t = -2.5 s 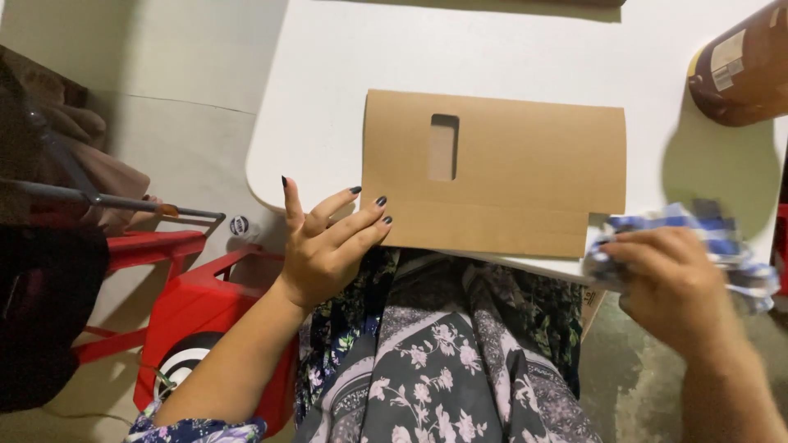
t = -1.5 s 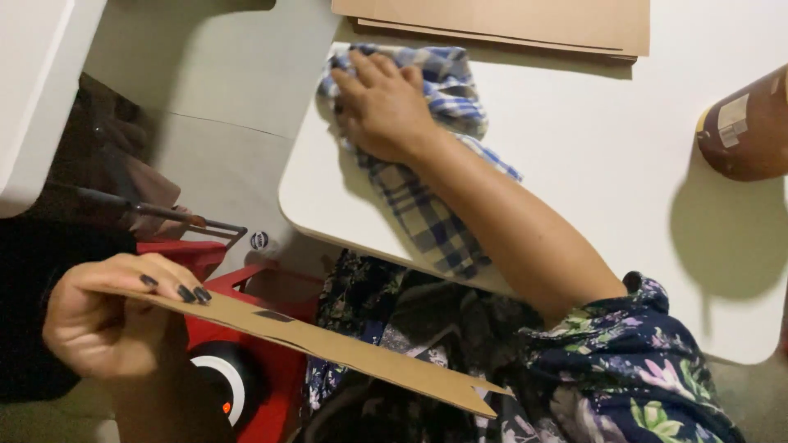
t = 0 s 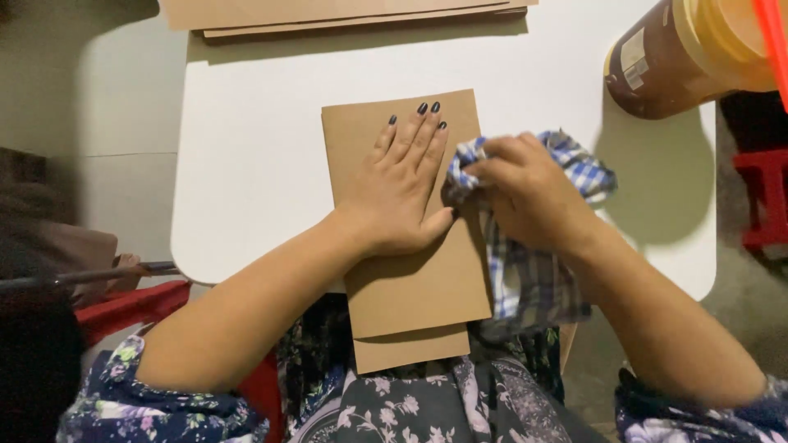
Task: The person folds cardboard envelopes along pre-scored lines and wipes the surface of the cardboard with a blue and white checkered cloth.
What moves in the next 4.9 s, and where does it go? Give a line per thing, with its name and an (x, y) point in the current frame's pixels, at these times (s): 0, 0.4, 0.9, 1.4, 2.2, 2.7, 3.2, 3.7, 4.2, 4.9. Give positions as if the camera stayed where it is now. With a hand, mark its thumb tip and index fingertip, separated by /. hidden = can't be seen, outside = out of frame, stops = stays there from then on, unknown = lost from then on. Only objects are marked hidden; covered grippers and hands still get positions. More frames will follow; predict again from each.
blue and white checkered cloth: (529, 221) (517, 195) (553, 295) (548, 214) (535, 202) (575, 321) (624, 258) (675, 191) (668, 184) (668, 184)
left hand: (448, 216)/(441, 134) (465, 226)/(441, 129) (470, 255)/(443, 128) (469, 249)/(456, 135) (469, 249)/(454, 134) (463, 242)/(461, 135) (462, 237)/(464, 132) (464, 237)/(465, 136) (477, 191)/(483, 120) (472, 170)/(457, 107)
right hand: (488, 181)/(471, 172) (482, 103)/(464, 92) (532, 317)/(507, 306) (502, 167)/(490, 142) (488, 121)/(476, 98) (569, 323)/(537, 300) unknown

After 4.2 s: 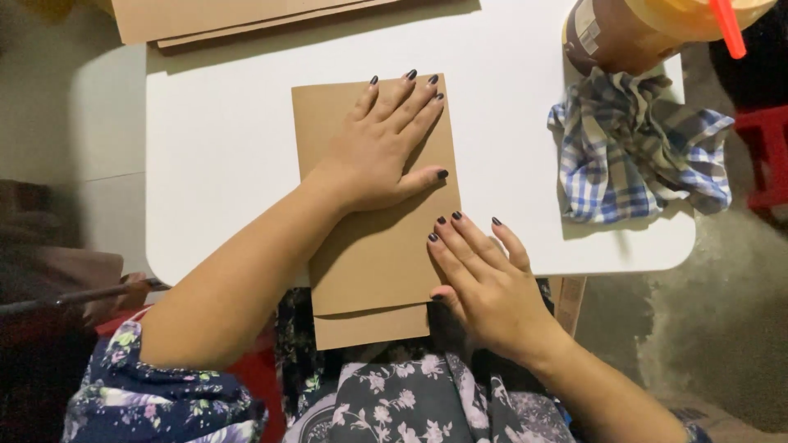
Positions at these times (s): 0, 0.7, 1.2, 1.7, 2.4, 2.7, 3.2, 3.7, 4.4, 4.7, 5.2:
brown cardboard envelope with window: (378, 207) (385, 217) (474, 260) (440, 274) (430, 293) (426, 294) (422, 294) (378, 307) (395, 195) (401, 190) (402, 190)
left hand: (442, 171)/(442, 99) (436, 150)/(413, 88) (401, 116)/(448, 130) (350, 227)/(364, 237) (372, 253)/(375, 260) (383, 246)/(380, 256) (323, 258)/(320, 259) (267, 297)/(262, 303) (367, 298)/(366, 264) (377, 287)/(394, 260) (339, 299)/(334, 259)
right hand: (432, 286)/(432, 242) (481, 300)/(460, 296) (573, 287)/(552, 276) (511, 238)/(513, 232) (427, 246)/(419, 251) (426, 240)/(419, 255) (474, 242)/(472, 250) (505, 291)/(499, 268) (458, 259)/(453, 252) (425, 299)/(422, 256) (481, 271)/(480, 261)

